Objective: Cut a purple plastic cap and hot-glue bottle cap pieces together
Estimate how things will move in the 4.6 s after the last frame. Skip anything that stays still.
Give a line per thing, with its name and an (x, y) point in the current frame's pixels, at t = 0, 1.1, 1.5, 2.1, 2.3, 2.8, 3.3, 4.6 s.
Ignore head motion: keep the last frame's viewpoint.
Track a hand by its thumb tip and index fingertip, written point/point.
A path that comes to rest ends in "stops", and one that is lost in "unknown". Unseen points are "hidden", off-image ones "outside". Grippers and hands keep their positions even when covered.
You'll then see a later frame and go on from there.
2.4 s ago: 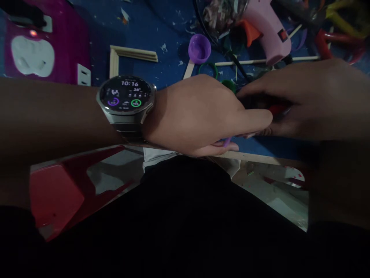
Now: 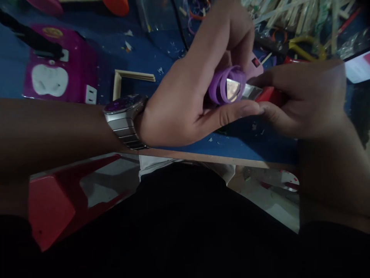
purple plastic bottle cap: (221, 86) (219, 104) (218, 108) (216, 106) (215, 108) (215, 105) (211, 97) (213, 104)
thin purple plastic ring: (233, 85) (220, 109) (218, 112) (216, 110) (217, 116) (228, 110) (230, 101) (218, 112)
red utility knife: (266, 95) (253, 111) (252, 111) (248, 113) (248, 116) (249, 110) (253, 106) (246, 114)
left hand: (265, 97)/(253, 59) (276, 137)/(228, 100) (267, 143)/(225, 103) (262, 149)/(227, 93) (268, 150)/(223, 100) (265, 128)/(222, 104) (265, 130)/(225, 96) (256, 139)/(222, 105)
right hand: (243, 112)/(246, 100) (237, 132)/(256, 116) (237, 130)/(256, 117) (234, 132)/(244, 118) (231, 135)/(239, 119) (237, 128)/(242, 117) (241, 123)/(252, 116) (233, 129)/(244, 122)

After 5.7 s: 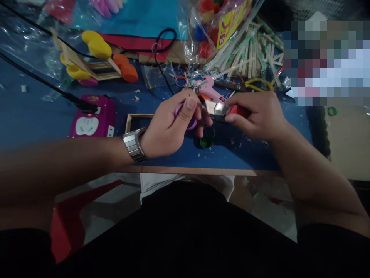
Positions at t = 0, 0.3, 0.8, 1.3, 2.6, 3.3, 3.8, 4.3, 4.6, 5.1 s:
purple plastic bottle cap: (185, 116) (191, 123) (194, 125) (197, 128) (191, 128) (192, 128) (195, 133) (193, 134) stops
thin purple plastic ring: hidden hidden hidden hidden (197, 132) (201, 137) (206, 145) (196, 141) (191, 152) (198, 151)
red utility knife: (234, 111) (242, 78) (240, 94) hidden (233, 95) (233, 95) (233, 95) (233, 95) (233, 95) hidden
pink hot glue gun: (206, 87) (206, 87) (206, 87) (210, 88) (279, 52) (263, 70) (262, 68) (256, 73) (253, 76) (247, 82)
left hand: (206, 95)/(201, 120) (214, 107)/(211, 120) (207, 131)/(210, 125) (209, 124)/(211, 127) (211, 130)/(209, 128) (213, 134)/(204, 132) (222, 146)/(205, 139) (217, 132)/(206, 147) (221, 159)/(188, 151) (225, 158)/(195, 140)
right hand: (222, 120)/(221, 112) (234, 87)/(238, 67) (231, 94)/(231, 80) (216, 103)/(216, 100) (242, 79)/(241, 76) (229, 99)/(232, 100) (229, 98)/(233, 100) (227, 99)/(233, 101) (225, 100)/(236, 104) (226, 103)/(236, 108)

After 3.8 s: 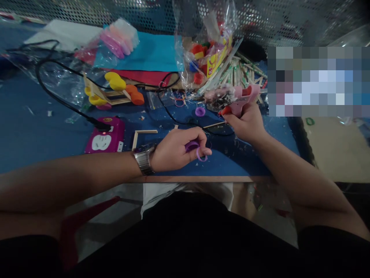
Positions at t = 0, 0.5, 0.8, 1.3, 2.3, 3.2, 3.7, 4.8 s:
purple plastic bottle cap: (192, 145) (191, 146) (190, 146) (189, 146) (191, 143) (189, 150) (185, 147) (179, 128)
thin purple plastic ring: (202, 154) (193, 152) (189, 161) (195, 160) (197, 151) (202, 153) (203, 151) (205, 114)
pink hot glue gun: (238, 96) (235, 99) (233, 101) (229, 105) (228, 105) (229, 105) (229, 106) (241, 95)
left hand: (215, 154)/(201, 150) (209, 143)/(202, 156) (212, 164)/(187, 161) (218, 165)/(192, 150) (192, 149)/(199, 149) (209, 148)/(211, 155) (211, 145)/(213, 149) (198, 118)/(196, 116)
right hand: (219, 115)/(223, 116) (218, 116)/(224, 117) (217, 117)/(226, 119) (218, 118)/(226, 122) (213, 119)/(226, 121) (214, 120)/(225, 122) (213, 120)/(227, 123) (220, 109)/(224, 107)

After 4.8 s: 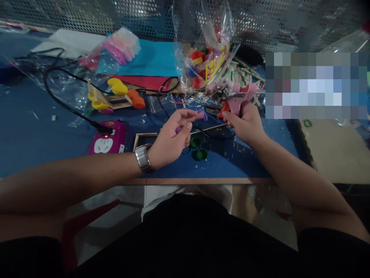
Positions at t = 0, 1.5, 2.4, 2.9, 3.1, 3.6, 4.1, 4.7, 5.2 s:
purple plastic bottle cap: (179, 130) (195, 140) (194, 137) (193, 121) (190, 117) (191, 119) (192, 119) (195, 124) (199, 129)
pink hot glue gun: (238, 98) (223, 105) (223, 107) (237, 112) (234, 109) (235, 111) (236, 113) (235, 116) (235, 110)
purple plastic bottle cap: (201, 114) (207, 118) (210, 123) (212, 125) (211, 127) (210, 125) (210, 125) (211, 127) (206, 116)
left hand: (197, 121)/(195, 119) (200, 145)/(203, 144) (199, 139)/(198, 134) (200, 122)/(194, 115) (197, 119)/(190, 112) (199, 120)/(191, 114) (199, 121)/(192, 114) (199, 127)/(197, 117) (204, 134)/(203, 124)
right hand: (219, 111)/(222, 110) (205, 117)/(212, 119) (208, 122)/(214, 120) (214, 124)/(221, 126) (218, 132)/(220, 120) (222, 134)/(219, 114) (216, 125)/(220, 125) (221, 128)/(221, 128) (219, 119)/(220, 114)

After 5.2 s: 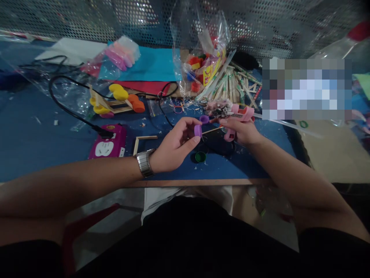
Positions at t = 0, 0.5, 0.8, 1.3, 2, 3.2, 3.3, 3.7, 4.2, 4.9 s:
pink hot glue gun: (232, 113) (245, 107) (234, 107) (258, 95) (257, 94) (226, 114) (223, 116) (231, 113) (233, 121) (233, 121)
purple plastic bottle cap: (204, 119) hidden hidden hidden hidden (212, 135) (211, 136) stops
left hand: (202, 136)/(201, 126) (202, 139)/(202, 128) (203, 140)/(202, 128) (203, 140)/(203, 130) (203, 141)/(203, 130) (204, 143)/(203, 134) (205, 143)/(203, 134) (200, 132)/(197, 127) (197, 128)/(197, 125) (198, 130)/(198, 125)
right hand: (217, 121)/(217, 117) (227, 109)/(226, 105) (219, 112)/(219, 113) (254, 92)/(234, 104) (264, 72)/(248, 84) (221, 112)/(216, 123) (218, 115)/(215, 126) (225, 117)/(220, 125) (219, 135)/(207, 126) (219, 135)/(207, 125)

